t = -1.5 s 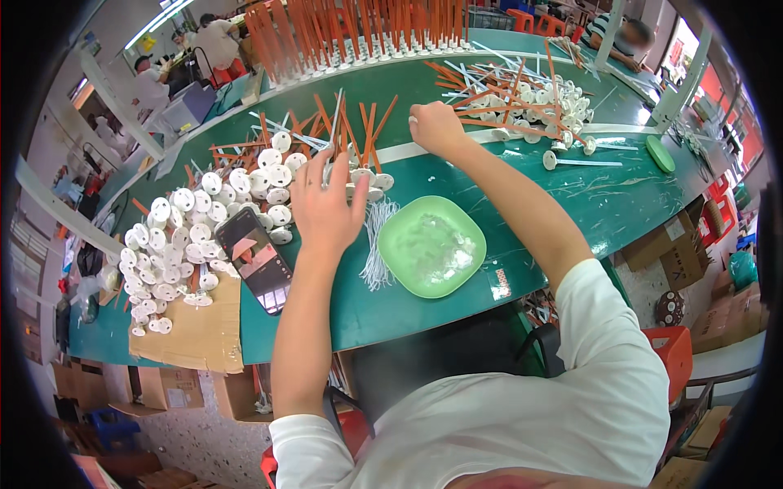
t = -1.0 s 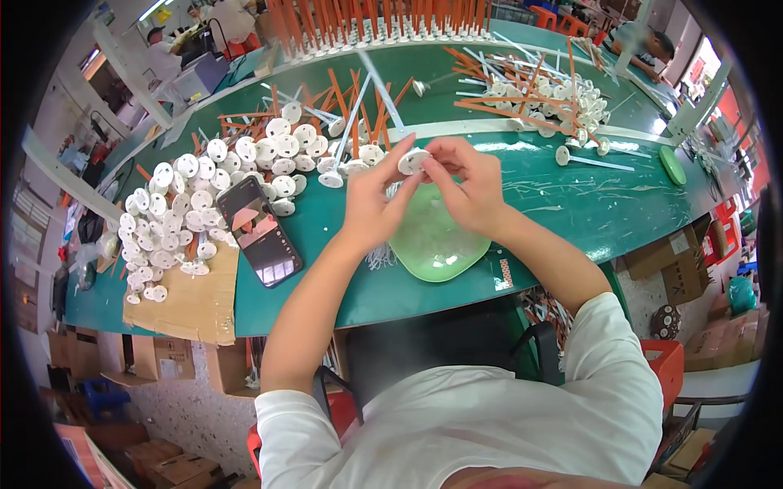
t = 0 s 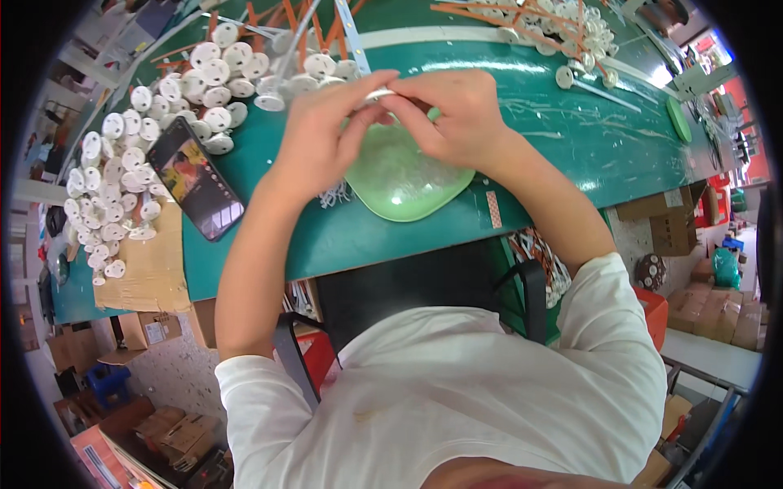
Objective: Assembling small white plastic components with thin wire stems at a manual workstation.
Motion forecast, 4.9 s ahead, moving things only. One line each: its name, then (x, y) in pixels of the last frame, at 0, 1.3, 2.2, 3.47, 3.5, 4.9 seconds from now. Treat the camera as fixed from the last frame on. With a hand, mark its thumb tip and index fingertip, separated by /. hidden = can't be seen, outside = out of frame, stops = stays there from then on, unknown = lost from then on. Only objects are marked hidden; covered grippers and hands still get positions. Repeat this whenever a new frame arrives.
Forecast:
white disc with pale LED strip: (378, 94) (354, 80) (352, 89) (371, 70) (378, 71) (383, 74)
left hand: (375, 107)/(391, 71) (365, 90)/(359, 56) (372, 107)/(355, 66) (366, 85)/(352, 47) (361, 83)/(352, 45) (377, 97)/(379, 59)
right hand: (389, 104)/(386, 93) (397, 128)/(401, 129) (381, 108)/(390, 110) (422, 64)/(420, 64) (425, 69)/(425, 64) (408, 88)/(404, 78)

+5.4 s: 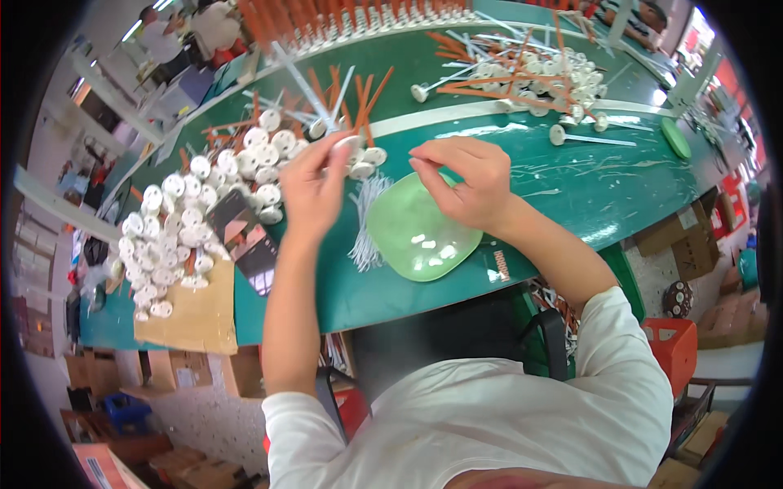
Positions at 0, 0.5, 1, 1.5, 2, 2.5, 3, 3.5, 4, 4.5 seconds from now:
white disc with pale LED strip: (349, 144) (332, 132) hidden hidden hidden hidden hidden hidden hidden hidden
white disc with pale LED strip: (420, 93) (425, 91) (405, 180) (409, 180) (404, 183) (400, 179) (402, 180) (391, 182) (375, 176) (379, 177)
left hand: (352, 152)/(352, 138) (357, 153)/(348, 131) (404, 184)/(410, 153) (409, 195)/(416, 165) (408, 190)/(415, 162) (404, 184)/(405, 161) (411, 188)/(409, 163) (410, 192)/(403, 167) (395, 181)/(382, 157) (398, 183)/(386, 158)
right hand: (421, 158)/(418, 151) (441, 91)/(440, 83) (421, 168)/(409, 156) (417, 187)/(420, 175) (418, 180)/(416, 170) (435, 243)/(422, 227) (432, 214)/(427, 210) (422, 194)/(438, 171) (415, 184)/(409, 184) (416, 179)/(413, 178)

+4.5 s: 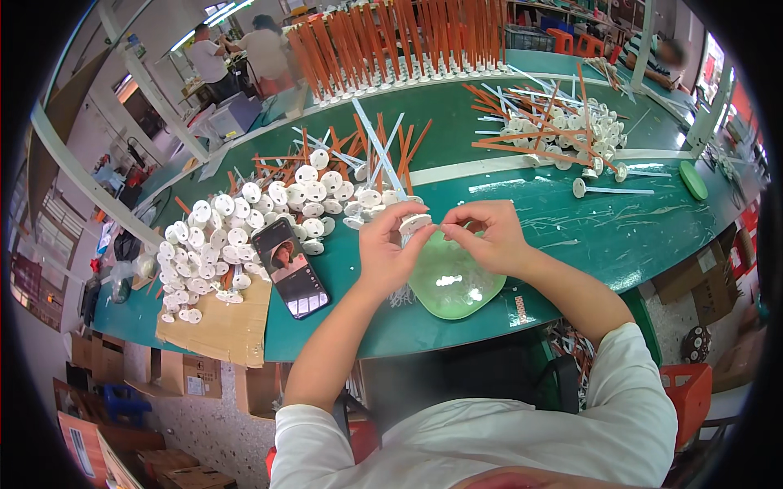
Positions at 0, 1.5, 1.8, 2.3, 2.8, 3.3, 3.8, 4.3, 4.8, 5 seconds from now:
white disc with pale LED strip: (415, 222) (429, 212) (370, 187) hidden hidden hidden hidden hidden hidden hidden
white disc with pale LED strip: (580, 188) (580, 188) (580, 188) (535, 199) (470, 216) (435, 234) (437, 223) (429, 226) (407, 216) (411, 220)
left hand: (431, 229)/(422, 206) (434, 222)/(433, 191) (369, 189)/(369, 174) (358, 182)/(350, 167) (444, 232)/(443, 196) (439, 244)/(449, 204) (436, 229)/(442, 203) (437, 231)/(443, 213) (432, 225)/(423, 199) (434, 228)/(424, 200)
right hand: (446, 227)/(444, 226) (448, 220)/(450, 210) (457, 206)/(460, 200) (562, 180)/(570, 171) (489, 224)/(485, 212) (447, 235)/(440, 220) (448, 227)/(444, 210) (461, 278)/(455, 276) (445, 224)/(443, 223) (452, 221)/(454, 213)

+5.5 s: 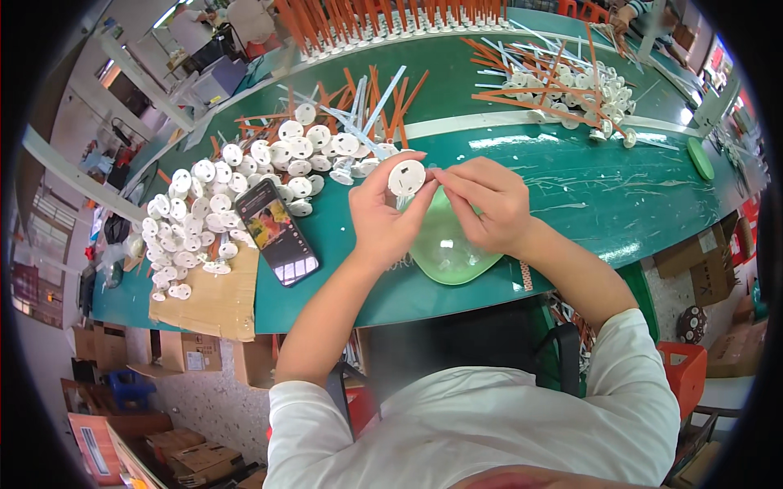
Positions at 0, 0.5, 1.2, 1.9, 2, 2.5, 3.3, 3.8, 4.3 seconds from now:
white disc with pale LED strip: (406, 178) (413, 184) (408, 177) (427, 169) (434, 173) (454, 169) (468, 185) (483, 187) (448, 146)
left hand: (434, 184)/(423, 155) (435, 189)/(427, 164) (431, 188)/(424, 159) (424, 181)/(429, 136) (422, 182)/(433, 137) (440, 181)/(450, 144) (457, 206)/(468, 158) (450, 214)/(457, 163) (413, 157)/(421, 133)
right hand: (452, 186)/(441, 174) (451, 182)/(445, 170) (455, 181)/(453, 176) (479, 168)/(479, 163) (480, 170)/(480, 166) (463, 185)/(463, 179) (484, 191)/(484, 187) (481, 196)/(481, 194) (471, 169)/(474, 157)

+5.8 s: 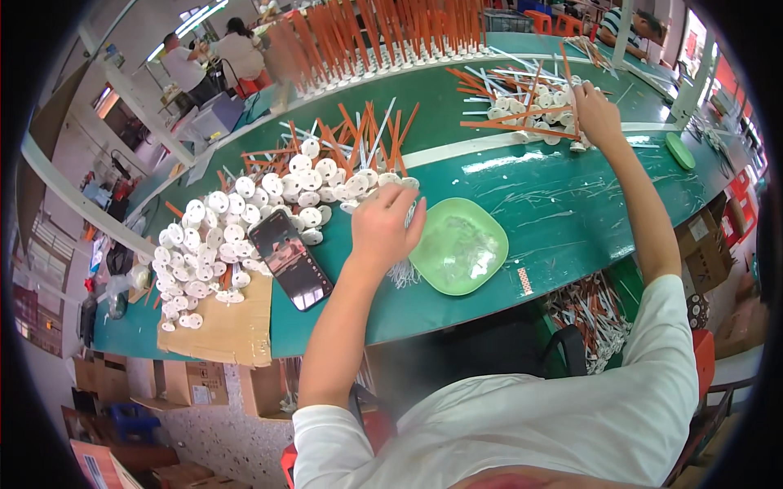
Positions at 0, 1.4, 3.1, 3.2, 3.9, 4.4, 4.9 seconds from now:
white disc with pale LED strip: hidden (434, 212) (420, 205) (419, 205) (408, 203) (411, 204) (398, 200)
left hand: (419, 204)/(416, 192) (441, 224)/(441, 191) (436, 210)/(427, 185) (443, 217)/(430, 188) (431, 208)/(418, 184) (433, 208)/(418, 185) (423, 205)/(406, 181)
right hand: (580, 102)/(579, 94) (449, 210)/(445, 201) (441, 206)/(438, 204) (444, 202)/(441, 202) (446, 206)/(445, 203) (450, 206)/(448, 201) (445, 203)/(440, 199)

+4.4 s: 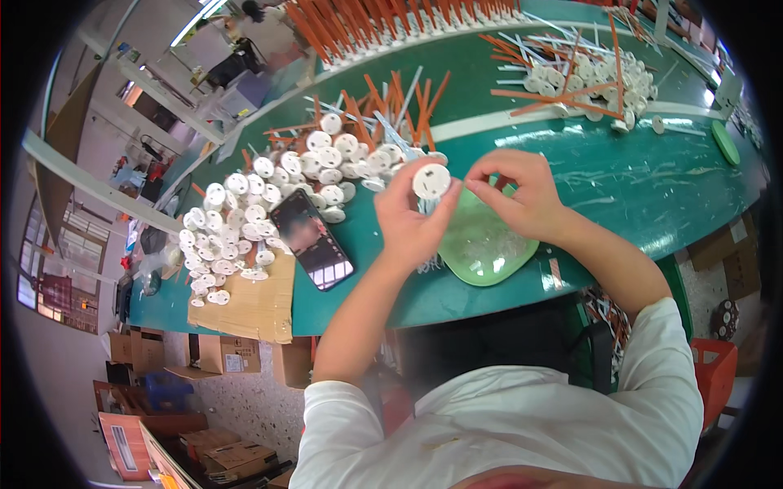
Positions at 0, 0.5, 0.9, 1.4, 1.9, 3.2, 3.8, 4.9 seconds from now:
white disc with pale LED strip: (431, 181) (415, 176) (436, 182) (436, 182) (436, 185) hidden (465, 209) (436, 183)
right hand: (474, 183)/(471, 177) (468, 180)/(463, 175) (479, 171)/(481, 165) (479, 192)/(474, 181) (476, 182)/(469, 172) (472, 183)/(471, 180) (512, 126)/(504, 124) (471, 195)/(476, 185)

